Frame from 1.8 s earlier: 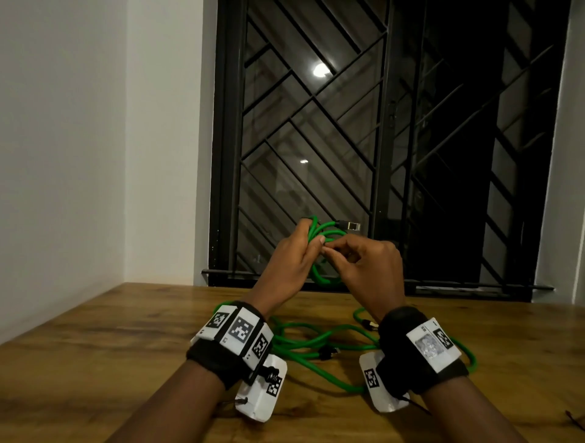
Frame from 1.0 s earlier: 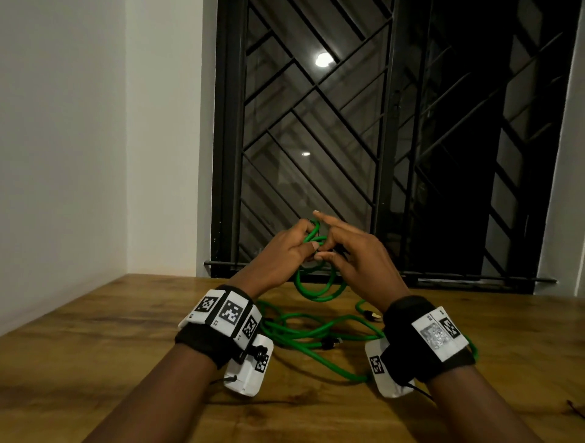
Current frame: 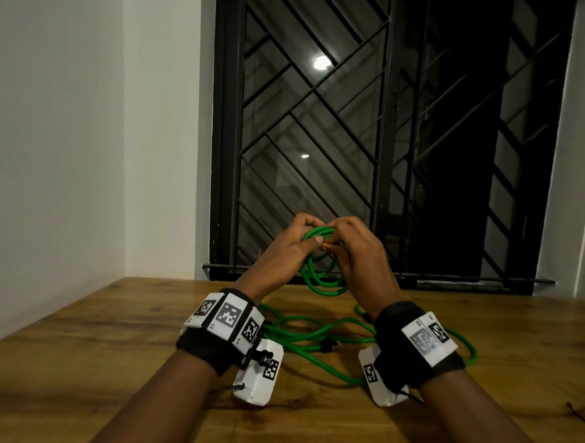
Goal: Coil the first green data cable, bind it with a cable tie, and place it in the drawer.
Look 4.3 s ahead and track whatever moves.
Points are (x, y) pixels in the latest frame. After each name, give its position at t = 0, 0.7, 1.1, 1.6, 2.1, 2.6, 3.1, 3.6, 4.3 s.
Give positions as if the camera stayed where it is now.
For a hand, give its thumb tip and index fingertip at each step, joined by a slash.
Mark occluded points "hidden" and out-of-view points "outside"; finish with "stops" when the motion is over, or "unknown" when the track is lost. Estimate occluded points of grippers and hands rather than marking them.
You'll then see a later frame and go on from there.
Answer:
green data cable: (324, 262) (327, 257) (330, 258) (330, 257) (337, 253) (335, 254) (328, 254) stops
left hand: (323, 235)/(328, 228) (327, 235)/(334, 226) (336, 244)/(338, 229) (336, 238)/(338, 228) (332, 225)/(341, 221) (322, 218)/(339, 217) (321, 218)/(333, 215) (319, 217)/(327, 219) (321, 218)/(323, 221)
right hand: (327, 244)/(330, 246) (334, 241)/(336, 242) (335, 237)/(341, 241) (339, 233)/(344, 239) (343, 228)/(353, 228) (336, 228)/(350, 224) (336, 227)/(343, 228) (331, 226)/(338, 230) (330, 227)/(336, 232)

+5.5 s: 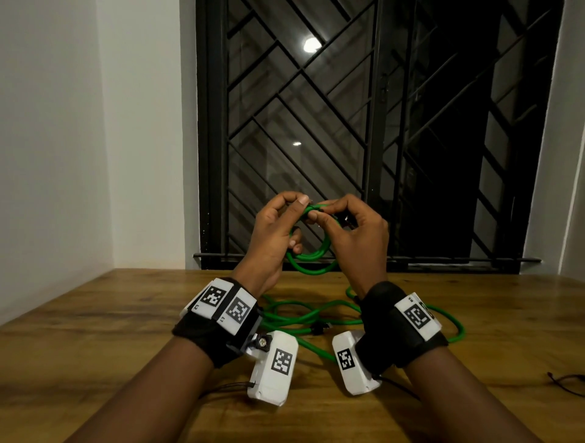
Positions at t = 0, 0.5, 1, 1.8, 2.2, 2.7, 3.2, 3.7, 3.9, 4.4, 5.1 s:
green data cable: (313, 241) (314, 242) (314, 242) (312, 243) (315, 240) (322, 240) (323, 246) (303, 248) (306, 241) (314, 238) (313, 243)
black cable tie: (310, 206) (313, 208) (312, 208) (317, 211) (310, 206) (316, 206) (311, 211) (294, 203) (314, 203) (312, 197) (310, 196)
left hand: (304, 200)/(307, 204) (309, 203)/(311, 207) (308, 203)/(310, 207) (313, 206)/(312, 211) (305, 202)/(307, 206) (311, 202)/(315, 208) (305, 206)/(312, 216) (284, 190)/(293, 200) (290, 195)/(297, 207) (303, 186)/(307, 195) (298, 189)/(306, 202)
right hand: (315, 212)/(322, 216) (318, 212)/(325, 217) (318, 212)/(327, 217) (315, 216)/(323, 218) (315, 213)/(318, 212) (325, 208)/(327, 209) (322, 209)/(327, 213) (311, 216)/(309, 216) (319, 211)/(320, 212) (322, 198)/(323, 203) (316, 204)/(316, 199)

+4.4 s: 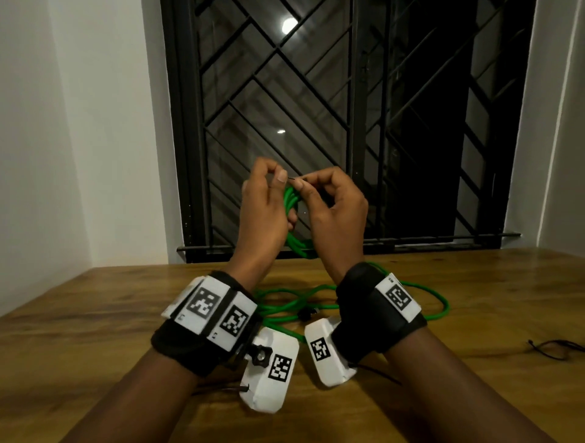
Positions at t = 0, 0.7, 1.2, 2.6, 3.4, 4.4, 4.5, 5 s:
green data cable: (295, 222) (294, 227) (294, 230) (294, 235) (303, 239) stops
black cable tie: (292, 179) (290, 179) (289, 181) (289, 188) (303, 196) (305, 196) (304, 196) (315, 199)
left hand: (281, 167)/(286, 177) (276, 172)/(286, 184) (278, 174)/(287, 188) (281, 182)/(286, 192) (306, 202)/(300, 196) (313, 213)/(309, 194) (312, 212)/(306, 196) (315, 218)/(313, 194)
right hand: (302, 180)/(303, 185) (296, 186)/(295, 181) (296, 189)/(294, 183) (295, 192)/(292, 190) (312, 193)/(312, 196) (318, 192)/(315, 192) (318, 193)/(313, 193) (327, 192)/(320, 194)

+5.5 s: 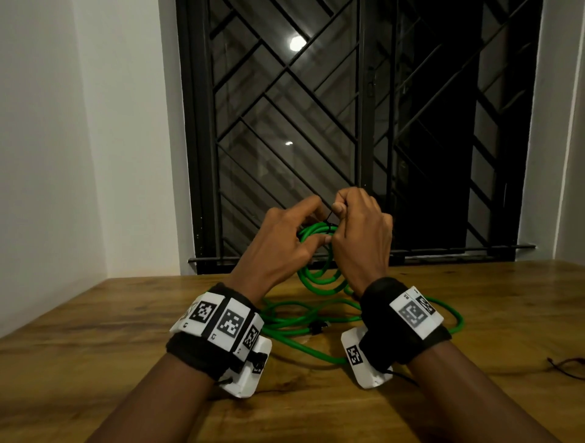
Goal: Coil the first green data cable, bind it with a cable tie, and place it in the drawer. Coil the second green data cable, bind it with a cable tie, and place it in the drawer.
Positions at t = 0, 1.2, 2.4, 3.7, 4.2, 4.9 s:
green data cable: (320, 258) (351, 252) outside outside hidden hidden
black cable tie: (329, 220) (345, 218) hidden hidden hidden hidden
left hand: (332, 235)/(325, 223) (327, 221)/(331, 231) (372, 231)/(389, 249) (323, 207)/(333, 217) (290, 228)/(283, 235) (284, 244)/(279, 248)
right hand: (347, 214)/(337, 212) (350, 215)/(349, 226) outside (398, 213)/(400, 229) (295, 284)/(291, 285) (301, 310)/(291, 306)

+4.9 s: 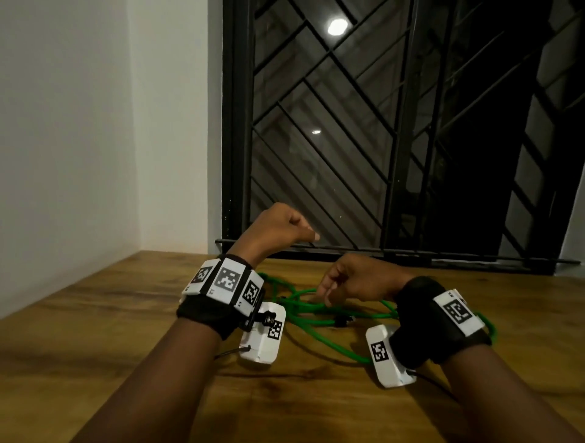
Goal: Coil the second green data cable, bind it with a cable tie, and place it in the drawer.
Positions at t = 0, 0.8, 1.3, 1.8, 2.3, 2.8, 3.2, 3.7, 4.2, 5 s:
green data cable: (315, 306) (330, 242) (331, 245) (334, 237) (361, 231) (342, 203) (345, 189) (328, 171) (322, 178) (347, 160)
left hand: (317, 235)/(311, 238) (307, 260)/(309, 255) (304, 262)/(314, 260) (298, 231)/(317, 225) (311, 225)/(331, 225) (313, 272)/(333, 235) (323, 237)/(324, 215) (304, 207)/(310, 208) (323, 197)/(309, 189) (338, 238)/(335, 235)
right hand: (328, 301)/(318, 296) (347, 242)/(334, 249) (362, 229)/(345, 234) (340, 258)/(342, 257) (351, 250)/(349, 251) (357, 214)/(347, 207) (379, 207)/(376, 203) (323, 248)/(326, 249) (321, 268)/(327, 275) (344, 220)/(342, 224)

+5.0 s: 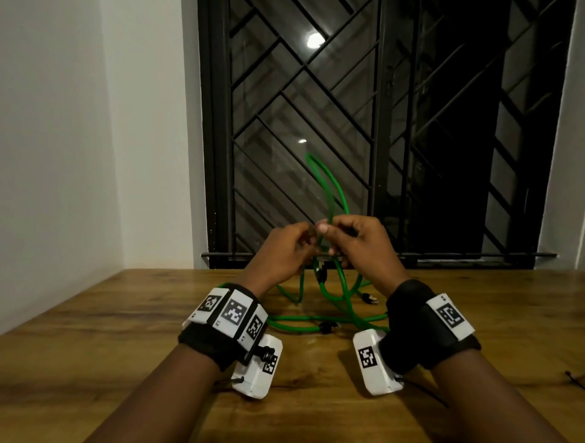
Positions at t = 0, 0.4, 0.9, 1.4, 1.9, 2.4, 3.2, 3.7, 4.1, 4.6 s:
green data cable: (320, 169) (296, 144) (307, 147) (333, 136) (428, 220) (367, 249) (301, 257) (309, 275) (303, 226) (310, 222)
left hand: (317, 245)/(314, 242) (267, 200)/(271, 199) (236, 177)/(246, 156) (303, 193)/(304, 182) (323, 245)/(320, 230) (259, 193)/(269, 189) (187, 152)/(187, 125) (213, 177)/(234, 170) (184, 156)/(189, 141) (208, 196)/(210, 180)
right hand: (320, 228)/(319, 231) (364, 260)/(335, 248) (361, 257)/(345, 259) (300, 279)/(300, 261) (333, 222)/(329, 236) (345, 245)/(330, 231) (391, 237)/(374, 247) (386, 232)/(367, 242) (380, 205)/(368, 200) (375, 195)/(374, 182)

